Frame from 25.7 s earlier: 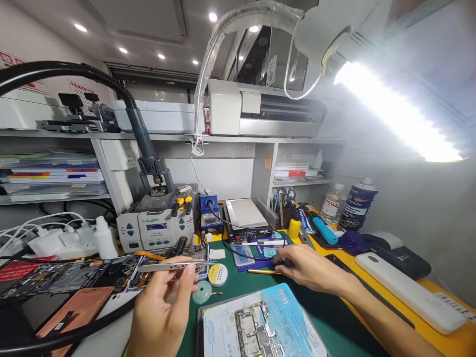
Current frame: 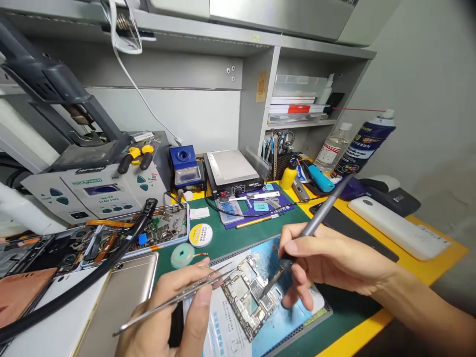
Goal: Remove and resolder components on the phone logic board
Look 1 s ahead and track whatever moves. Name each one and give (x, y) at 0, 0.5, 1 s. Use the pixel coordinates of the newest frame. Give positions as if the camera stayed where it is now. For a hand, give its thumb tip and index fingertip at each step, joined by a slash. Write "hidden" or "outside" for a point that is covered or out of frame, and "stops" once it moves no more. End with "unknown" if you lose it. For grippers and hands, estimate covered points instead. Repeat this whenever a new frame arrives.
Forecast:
right hand: (284, 245)/(295, 256) (287, 230)/(291, 242) (287, 229)/(291, 240)

